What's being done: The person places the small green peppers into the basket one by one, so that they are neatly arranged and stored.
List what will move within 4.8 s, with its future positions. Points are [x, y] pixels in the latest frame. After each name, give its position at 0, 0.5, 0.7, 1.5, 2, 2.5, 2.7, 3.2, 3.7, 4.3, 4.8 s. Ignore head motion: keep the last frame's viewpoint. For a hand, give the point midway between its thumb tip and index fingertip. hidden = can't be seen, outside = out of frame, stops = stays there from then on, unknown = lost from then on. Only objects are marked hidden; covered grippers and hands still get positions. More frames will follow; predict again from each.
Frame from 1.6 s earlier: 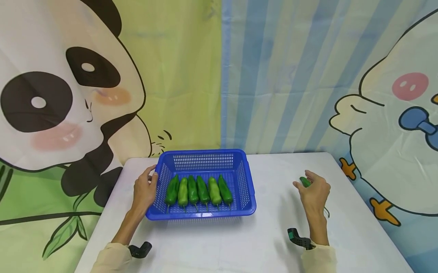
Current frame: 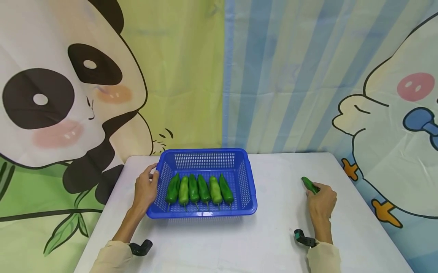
small green pepper: [312, 187] [311, 186] [309, 184] [296, 185] [293, 183] [289, 180] [287, 180] [281, 179] [274, 177] [262, 174] [252, 173]
right hand: [312, 189] [314, 187] [312, 186] [301, 183] [297, 182] [294, 179] [292, 178] [286, 177] [278, 174] [265, 171] [254, 170]

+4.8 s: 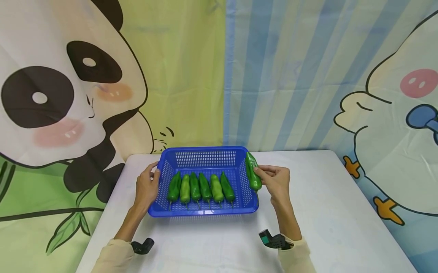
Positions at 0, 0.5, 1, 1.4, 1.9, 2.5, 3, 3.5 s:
small green pepper: [253, 171] [240, 171] [236, 176] [234, 175] [232, 177] [231, 178] hidden hidden
right hand: [255, 168] [242, 168] [235, 174] [236, 177] [235, 178] [233, 180] [230, 181] [232, 177]

